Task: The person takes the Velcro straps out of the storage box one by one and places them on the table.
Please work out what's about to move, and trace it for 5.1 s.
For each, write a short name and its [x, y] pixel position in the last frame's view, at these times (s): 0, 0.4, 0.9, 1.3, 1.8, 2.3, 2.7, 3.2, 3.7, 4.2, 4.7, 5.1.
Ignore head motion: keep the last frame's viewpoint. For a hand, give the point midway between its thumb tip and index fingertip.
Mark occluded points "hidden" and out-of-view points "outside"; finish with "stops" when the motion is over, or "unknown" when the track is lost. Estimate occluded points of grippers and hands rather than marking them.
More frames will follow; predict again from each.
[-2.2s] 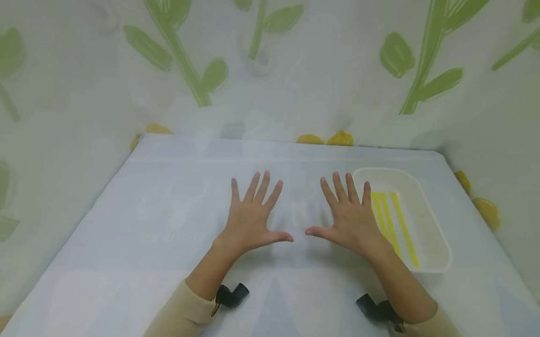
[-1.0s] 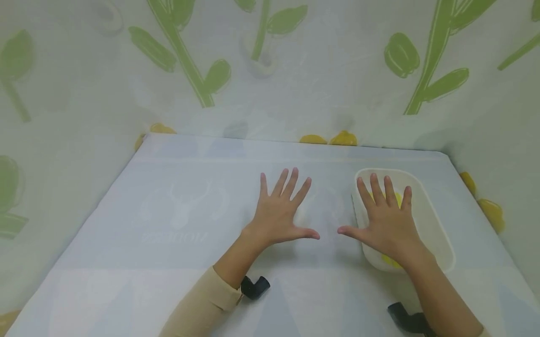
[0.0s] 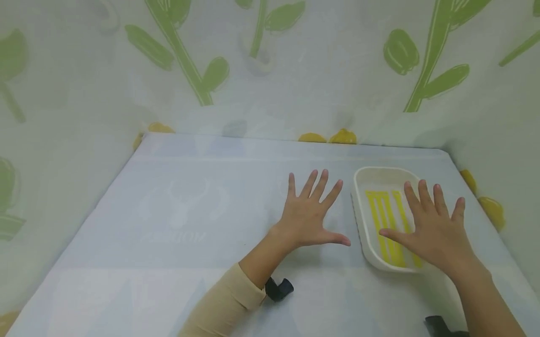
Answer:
white plastic storage box: [402, 218] [402, 218] [402, 218] [404, 219] [404, 220] [397, 218] [389, 216] [380, 213] [371, 211] [358, 209] [343, 208] [335, 206]
left hand: [344, 213] [355, 215] [374, 218] [378, 223] [373, 228] [365, 227] [358, 224] [348, 222] [337, 220] [325, 217] [311, 216] [303, 215]
right hand: [394, 208] [416, 211] [434, 217] [433, 233] [437, 237] [429, 235] [421, 232] [411, 228] [401, 227] [387, 223] [373, 220] [363, 218]

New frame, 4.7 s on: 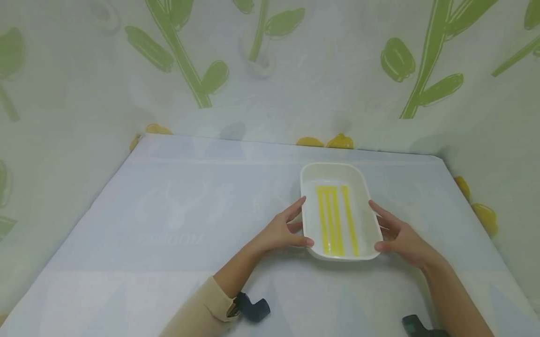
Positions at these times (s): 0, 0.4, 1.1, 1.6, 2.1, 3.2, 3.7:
white plastic storage box: [340, 212] [332, 210] [319, 210] [311, 212] stops
left hand: [308, 220] [299, 218] [286, 220] [278, 222] [276, 219] [301, 175] [318, 182]
right hand: [369, 224] [360, 222] [347, 222] [340, 224] stops

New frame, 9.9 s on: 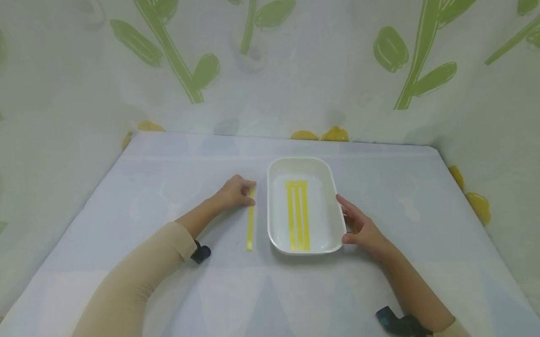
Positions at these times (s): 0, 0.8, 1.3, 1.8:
left hand: [253, 193] [255, 178] [276, 156] [301, 153]

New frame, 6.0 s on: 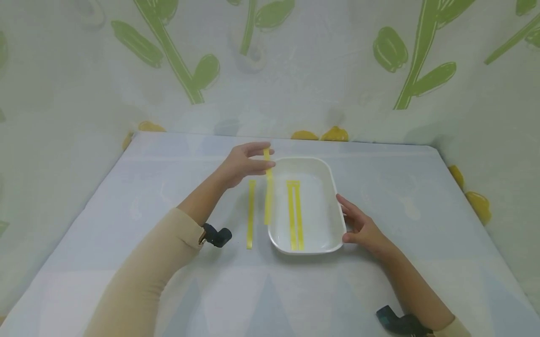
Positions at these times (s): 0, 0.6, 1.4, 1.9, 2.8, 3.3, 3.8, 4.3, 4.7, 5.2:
yellow Velcro strap: [269, 186] [247, 207] [240, 214] [238, 215] [240, 210] stops
left hand: [271, 154] [248, 175] [241, 186] [238, 190] [242, 187] [251, 167] [273, 155] [300, 161] [300, 176] [298, 187]

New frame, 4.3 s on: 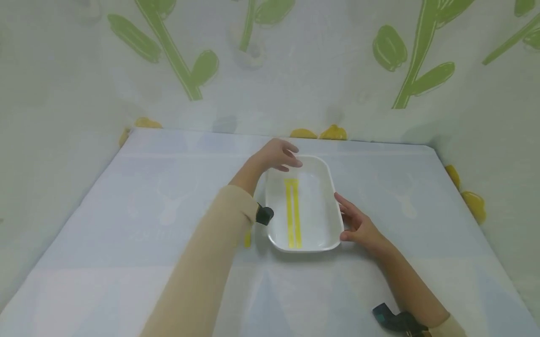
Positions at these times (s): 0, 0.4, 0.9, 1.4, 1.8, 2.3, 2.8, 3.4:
yellow Velcro strap: [297, 213] [297, 213] [306, 213] [317, 214] [318, 214] [321, 214] [324, 205] [332, 199]
left hand: [298, 159] [298, 174] [296, 185] [310, 187] [316, 189] [320, 187] [323, 177] [339, 171]

